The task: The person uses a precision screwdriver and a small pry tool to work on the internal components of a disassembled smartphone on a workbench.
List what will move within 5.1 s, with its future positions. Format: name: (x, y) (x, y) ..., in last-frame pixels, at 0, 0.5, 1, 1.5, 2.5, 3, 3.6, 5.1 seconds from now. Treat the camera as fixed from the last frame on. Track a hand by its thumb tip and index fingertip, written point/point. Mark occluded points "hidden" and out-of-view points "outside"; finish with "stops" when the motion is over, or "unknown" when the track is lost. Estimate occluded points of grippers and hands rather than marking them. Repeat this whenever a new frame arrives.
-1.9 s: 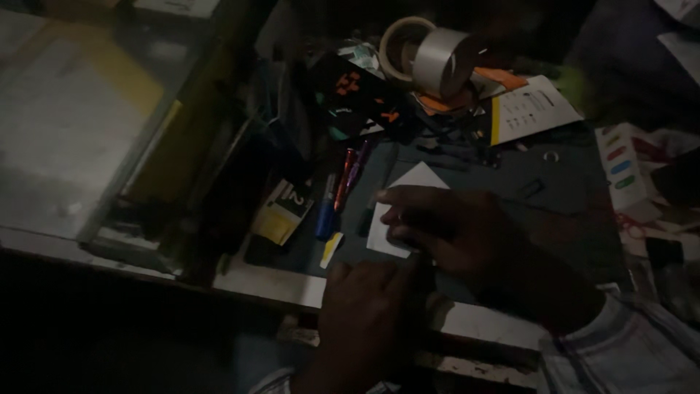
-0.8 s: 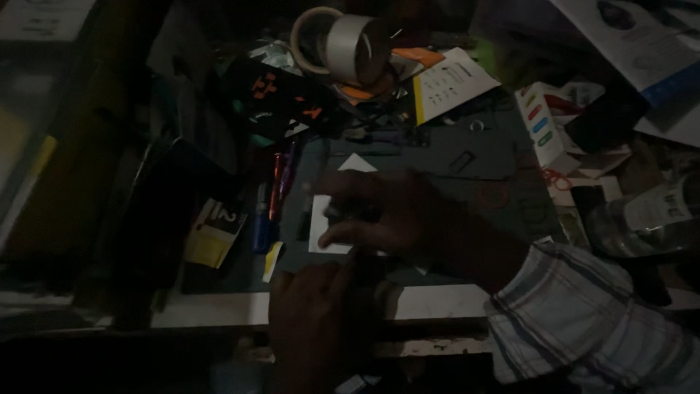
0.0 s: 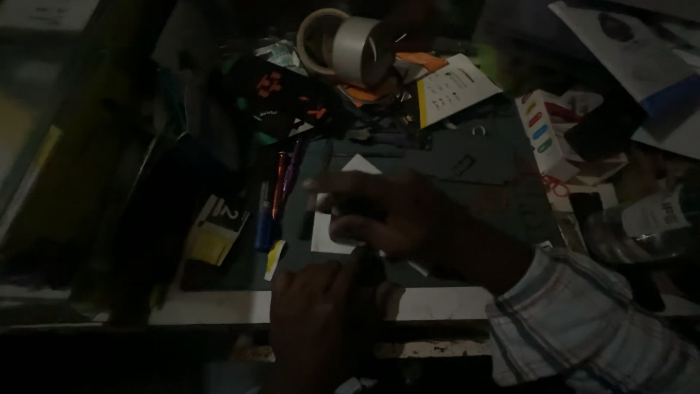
left hand: (382, 289)/(361, 246) (381, 294)/(359, 251) (381, 288)/(360, 249) (370, 289)/(332, 225) (362, 285)/(337, 233) (367, 285)/(335, 236) (363, 283)/(335, 234) (351, 286)/(325, 235)
right hand: (341, 234)/(315, 181) (333, 240)/(309, 188) (450, 142)/(407, 104) (440, 152)/(419, 130) (479, 164)/(476, 144) (499, 194)/(512, 194) (508, 176)/(515, 166) (457, 143)/(468, 130)

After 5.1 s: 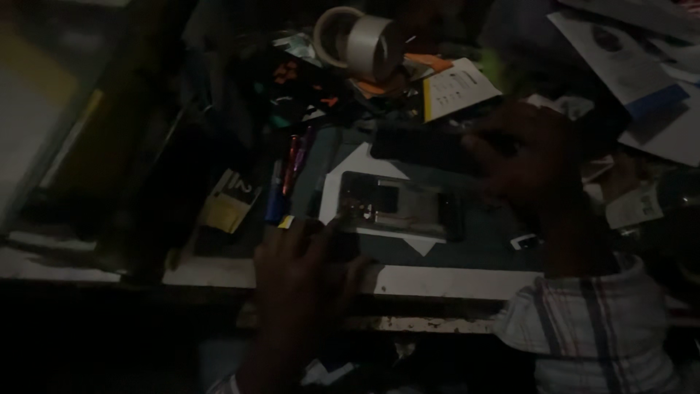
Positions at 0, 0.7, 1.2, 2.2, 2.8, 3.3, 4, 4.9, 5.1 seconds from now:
opened smartphone: (401, 206) (401, 206) (401, 206) (393, 213) (398, 204) (394, 202) (391, 198) (388, 186) (392, 160)
dark phone back cover: (432, 149) (484, 115) (470, 142) hidden hidden hidden hidden hidden hidden
left hand: (361, 266)/(339, 218) (360, 267)/(339, 221) (367, 231)/(354, 162) (349, 232)/(365, 178) (337, 201)/(368, 157) (426, 257)/(414, 191) (441, 271)/(411, 196) (356, 227)/(298, 153) (371, 221)/(321, 161)
right hand: (465, 140)/(475, 129) (524, 103)/(529, 97) (507, 125)/(505, 118) (422, 127)/(422, 124) (468, 85)/(463, 80) (504, 81)/(508, 74) (481, 111)/(477, 110) (397, 221)/(408, 168) (409, 195)/(423, 157)

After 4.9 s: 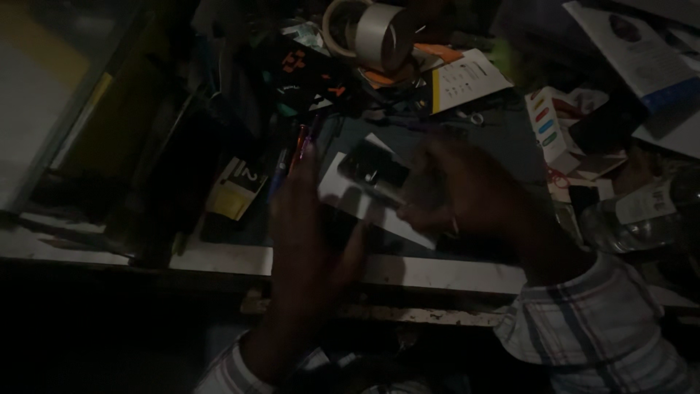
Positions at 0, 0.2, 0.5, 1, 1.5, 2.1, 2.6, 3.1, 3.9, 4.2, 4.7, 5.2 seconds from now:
opened smartphone: (396, 184) (402, 158) (394, 169) (385, 176) (353, 157) (396, 180) (391, 167) (409, 174) (413, 183) (410, 183) (413, 184) (414, 188)
thin metal pry tool: hidden hidden hidden hidden hidden hidden hidden hidden (529, 178) (532, 185) (526, 196) (524, 207)
left hand: (364, 226)/(306, 149) (379, 221)/(329, 157) (398, 189)/(366, 144) (393, 195)/(366, 140) (378, 201)/(324, 113) (412, 221)/(380, 120) (417, 213)/(373, 110) (419, 212)/(415, 114) (418, 213)/(431, 138) (416, 216)/(424, 140) stops
right hand: (405, 221)/(418, 166) (419, 195)/(435, 155) (421, 201)/(434, 170) (431, 208)/(437, 164) (490, 194)/(493, 186) (495, 175)/(495, 170) (508, 137)/(510, 133) (527, 148)/(527, 135) (483, 179)/(479, 160) (493, 182)/(495, 136) (482, 186)/(483, 167) (474, 188)/(475, 172)

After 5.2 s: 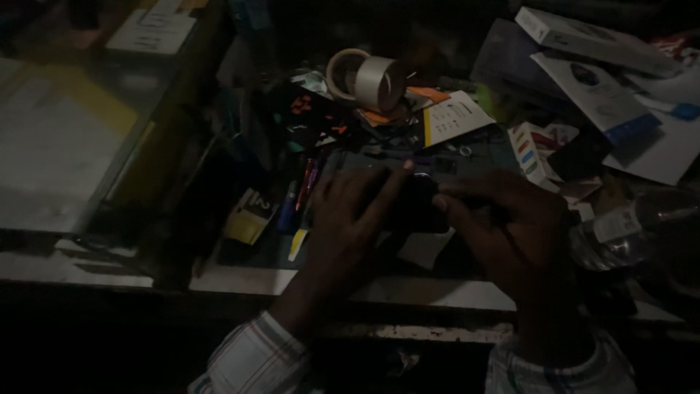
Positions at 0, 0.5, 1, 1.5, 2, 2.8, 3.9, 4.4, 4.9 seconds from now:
opened smartphone: (398, 202) (398, 205) (378, 185) (382, 192) (391, 216) (373, 218) stops
thin metal pry tool: (487, 213) (488, 214) hidden hidden hidden hidden (400, 144) stops
left hand: (403, 230)/(406, 166) (409, 232)/(409, 170) (405, 225)/(360, 136) (392, 211)/(342, 132) (348, 248)/(333, 210) (401, 315)/(376, 226) (403, 321)/(380, 236) (399, 318)/(379, 236) (399, 324)/(378, 238)
right hand: (446, 200)/(446, 187) (444, 205)/(444, 190) (474, 183)/(461, 174) (397, 258)/(409, 173) (400, 259)/(424, 187) (409, 132)/(389, 141) (370, 165)/(369, 172) (368, 167)/(368, 174) (365, 171)/(367, 178)

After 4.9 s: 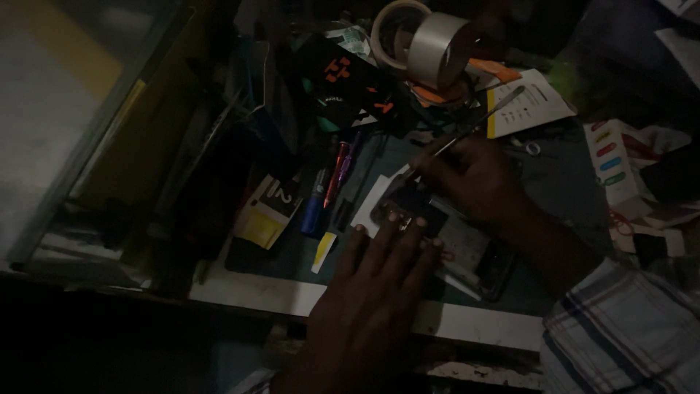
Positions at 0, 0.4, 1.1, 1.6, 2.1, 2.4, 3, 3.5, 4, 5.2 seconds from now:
thin metal pry tool: (464, 134) (467, 129) (452, 144) (448, 146) (440, 144) (433, 143) (436, 143) (446, 142) stops
left hand: (448, 354)/(431, 250) (447, 348)/(430, 247) (449, 354)/(430, 246) (443, 349)/(428, 246) (441, 343)/(431, 243) (435, 347)/(423, 245) (425, 331)/(421, 245) (444, 346)/(426, 244) (443, 340)/(424, 245) (441, 336)/(426, 242)
right hand: (419, 161)/(418, 168) (421, 157)/(420, 162) (411, 179)/(407, 180) (405, 179)/(404, 186) (396, 178)/(396, 188) (392, 175)/(392, 187) (393, 179)/(391, 186) (402, 176)/(401, 182) stops

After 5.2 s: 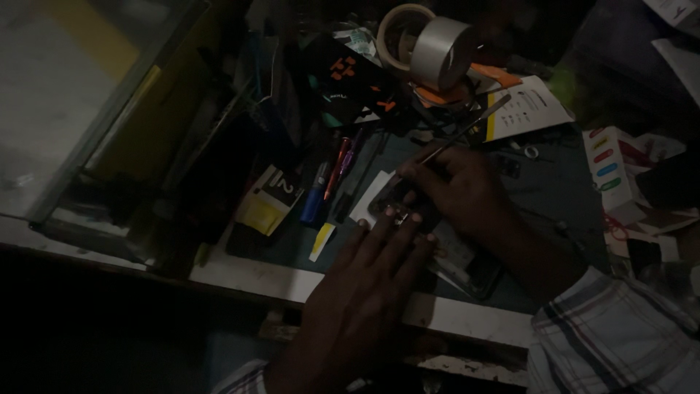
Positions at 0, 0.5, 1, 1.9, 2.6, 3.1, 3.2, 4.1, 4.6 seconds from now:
thin metal pry tool: (454, 140) (452, 144) (449, 146) (450, 147) (454, 144) (457, 144) (457, 146) (462, 136) (493, 124)
left hand: (439, 330)/(427, 237) (420, 312)/(427, 241) (421, 305)/(427, 240) (440, 336)/(425, 240) (438, 336)/(425, 238) (436, 331)/(425, 237) (427, 313)/(425, 235) (444, 343)/(427, 235) (358, 202)/(351, 200)
right hand: (407, 169)/(404, 178) (404, 176)/(401, 182) (405, 176)/(399, 183) (407, 176)/(404, 185) (406, 171)/(403, 179) (406, 174)/(400, 183) (407, 175)/(400, 183) (408, 164)/(407, 171) (432, 137)/(427, 139)

